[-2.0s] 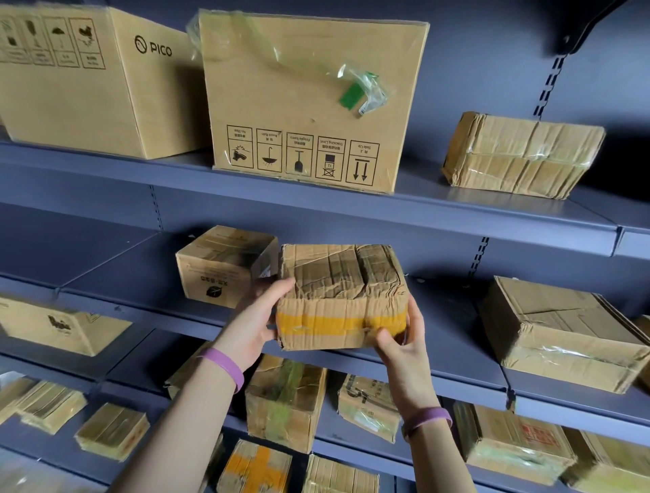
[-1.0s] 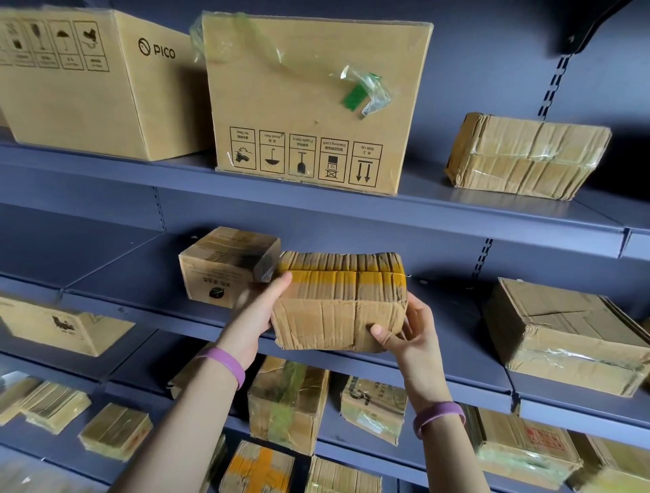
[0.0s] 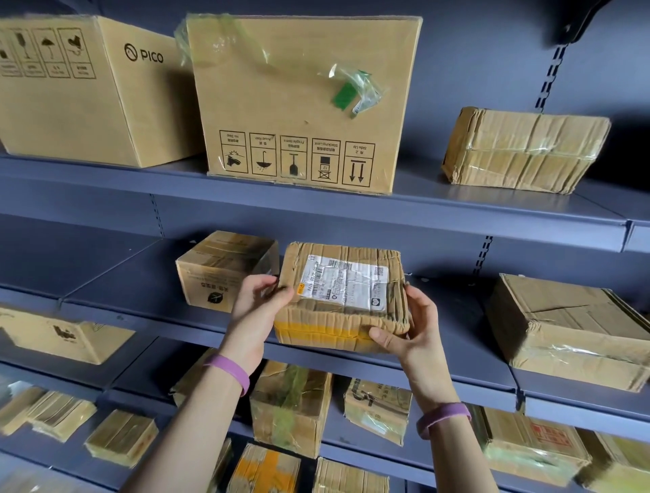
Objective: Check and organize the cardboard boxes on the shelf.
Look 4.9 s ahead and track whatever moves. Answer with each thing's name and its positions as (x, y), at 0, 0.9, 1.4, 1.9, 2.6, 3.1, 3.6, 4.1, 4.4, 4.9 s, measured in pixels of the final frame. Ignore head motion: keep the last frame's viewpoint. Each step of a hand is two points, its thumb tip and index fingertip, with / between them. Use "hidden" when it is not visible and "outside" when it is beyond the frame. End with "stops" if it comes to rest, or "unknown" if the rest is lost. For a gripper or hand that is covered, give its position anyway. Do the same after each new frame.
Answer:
crumpled cardboard box with yellow tape: (343, 296) (352, 301) (359, 286) (369, 293) (370, 300) stops
clear-taped cardboard box with diagonal crease: (571, 331) (571, 331) (571, 331) (571, 331) (571, 331) (571, 331) (576, 328) (569, 326) (582, 323) (574, 325)
left hand: (294, 290)/(282, 279) (298, 318)/(298, 283) (305, 281)/(298, 258) (322, 298)/(324, 279) (349, 290)/(353, 265) (481, 324)/(488, 293) (558, 335)/(506, 294) (555, 336)/(523, 327) (550, 326)/(534, 318) (544, 321)/(532, 318)
right hand: (370, 336)/(398, 292) (411, 289)/(417, 273) (403, 308)/(420, 283) (404, 327)/(416, 281) (407, 321)/(426, 289) (527, 337)/(547, 304) (634, 352)/outside (625, 357)/(624, 337) outside/(640, 329) outside

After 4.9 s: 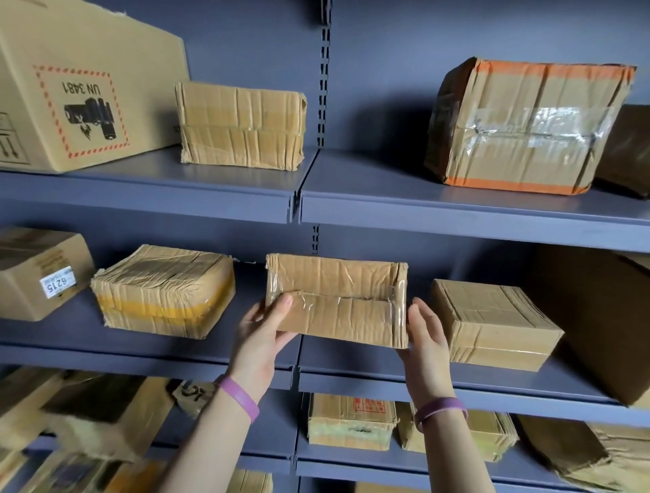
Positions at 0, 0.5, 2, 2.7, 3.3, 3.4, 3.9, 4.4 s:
clear-taped cardboard box with diagonal crease: (336, 300) (339, 301) (343, 302) (343, 288) (339, 289) (345, 283) (329, 287) (329, 291)
left hand: (290, 297)/(285, 296) (290, 293)/(284, 286) (281, 303)/(293, 297) (288, 289)/(287, 274) (289, 296)/(256, 268) (298, 295)/(281, 263) (298, 300)/(303, 282) (266, 289)/(280, 284)
right hand: (411, 306)/(410, 297) (405, 313)/(386, 307) (393, 309)/(389, 295) (417, 301)/(393, 294) (386, 312)/(376, 304) (385, 310)/(377, 302) (382, 306)/(371, 299) (389, 307)/(381, 300)

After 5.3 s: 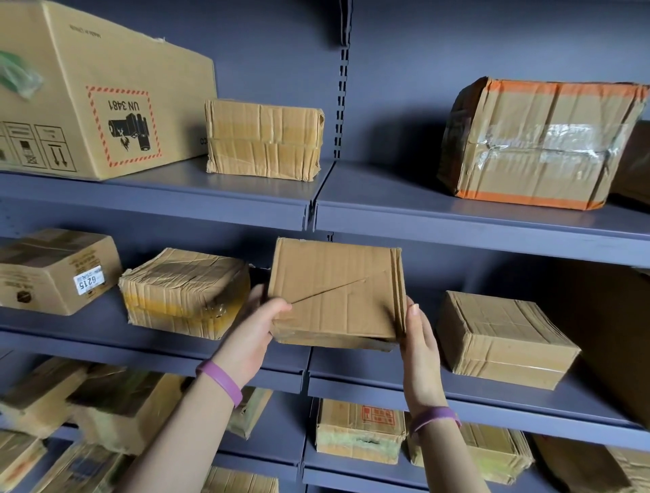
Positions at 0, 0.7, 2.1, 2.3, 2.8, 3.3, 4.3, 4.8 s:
clear-taped cardboard box with diagonal crease: (337, 293) (340, 299) (339, 291) (339, 290) (351, 298) (361, 291) (366, 312) (365, 313)
left hand: (294, 308)/(288, 284) (286, 265)/(277, 263) (277, 310)/(281, 274) (279, 311)/(282, 275) (280, 322)/(278, 301) (308, 299)/(306, 282) (318, 320)/(313, 298) (332, 310)/(334, 285)
right hand: (412, 305)/(396, 292) (377, 332)/(393, 314) (403, 310)/(392, 309) (403, 316)/(395, 315) (428, 299)/(410, 302) (404, 324)/(418, 294) (402, 338)/(427, 305) (412, 348)/(437, 312)

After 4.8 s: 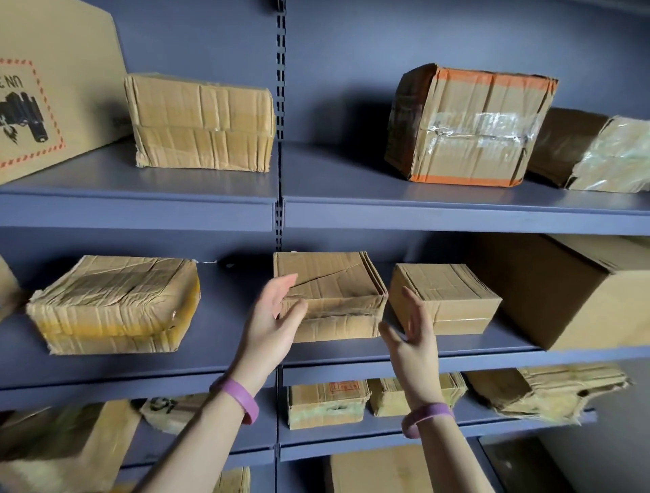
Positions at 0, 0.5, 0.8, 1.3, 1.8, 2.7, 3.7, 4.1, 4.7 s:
small plain cardboard box: (445, 298) (445, 298) (445, 298) (445, 299) (469, 295) (496, 300) (491, 304) (497, 302) (485, 312)
left hand: (302, 304)/(300, 278) (399, 302)/(396, 274) (450, 303)/(443, 272) (432, 318)/(409, 306) (437, 306)/(433, 295) (490, 311)/(458, 284) (479, 309)/(443, 287) (521, 317)/(451, 290) (472, 318)/(423, 291)
right hand: (379, 324)/(397, 289) (451, 316)/(471, 282) (492, 309)/(506, 278) (470, 325)/(470, 301) (520, 297)/(504, 287) (538, 323)/(502, 311) (525, 317)/(497, 308) (534, 320)/(500, 310) (524, 318)/(493, 308)

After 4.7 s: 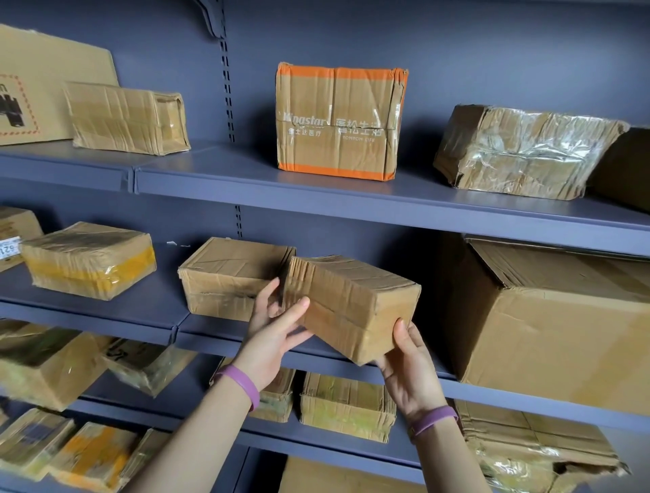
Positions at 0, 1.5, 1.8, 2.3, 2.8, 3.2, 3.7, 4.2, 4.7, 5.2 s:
small plain cardboard box: (350, 308) (353, 303) (346, 306) (339, 317) (339, 309) (347, 311) (342, 304) (346, 296) (350, 305) (351, 297)
left hand: (308, 303)/(288, 275) (311, 265)/(312, 277) (309, 291)/(309, 287) (308, 307)/(301, 279) (302, 289)/(294, 280) (301, 318)/(301, 290) (303, 278)/(297, 276) (294, 319)/(296, 295) (296, 330)/(297, 293) (298, 284)/(300, 285)
right hand: (396, 323)/(380, 313) (387, 321)/(393, 315) (412, 310)/(388, 298) (372, 333)/(383, 316) (373, 325)/(389, 302) (396, 309)/(394, 309) (384, 327)/(399, 312) (388, 323)/(397, 298) (395, 311)/(401, 292) (396, 314)/(409, 293)

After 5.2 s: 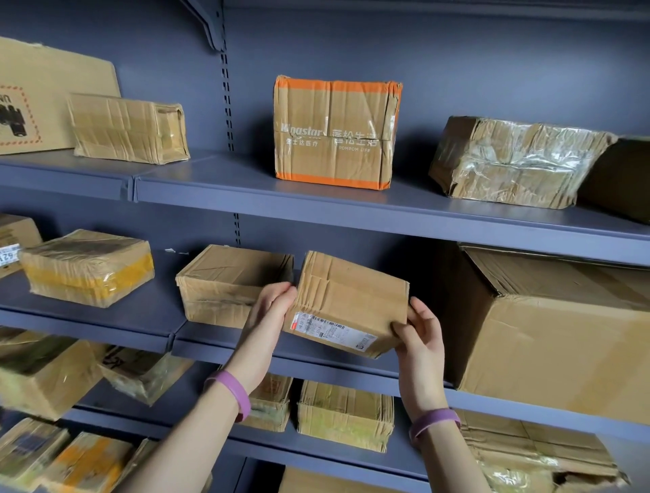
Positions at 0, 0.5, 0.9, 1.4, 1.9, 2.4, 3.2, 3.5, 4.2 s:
large cardboard box with brown tape: (552, 331) (552, 331) (552, 331) (552, 331) (552, 331) (552, 331) (563, 329) (556, 329) (647, 410)
left hand: (294, 291)/(297, 292) (311, 316)/(316, 301) (327, 332)/(323, 322) (313, 305)/(311, 278) (390, 326)/(394, 292) (525, 317)/(494, 273) (564, 356)/(456, 305) (524, 351)/(485, 322) outside/(526, 388)
right hand: (392, 321)/(405, 300) (392, 342)/(399, 299) (386, 347)/(393, 304) (391, 334)/(399, 296) (461, 362)/(469, 321) outside outside outside outside

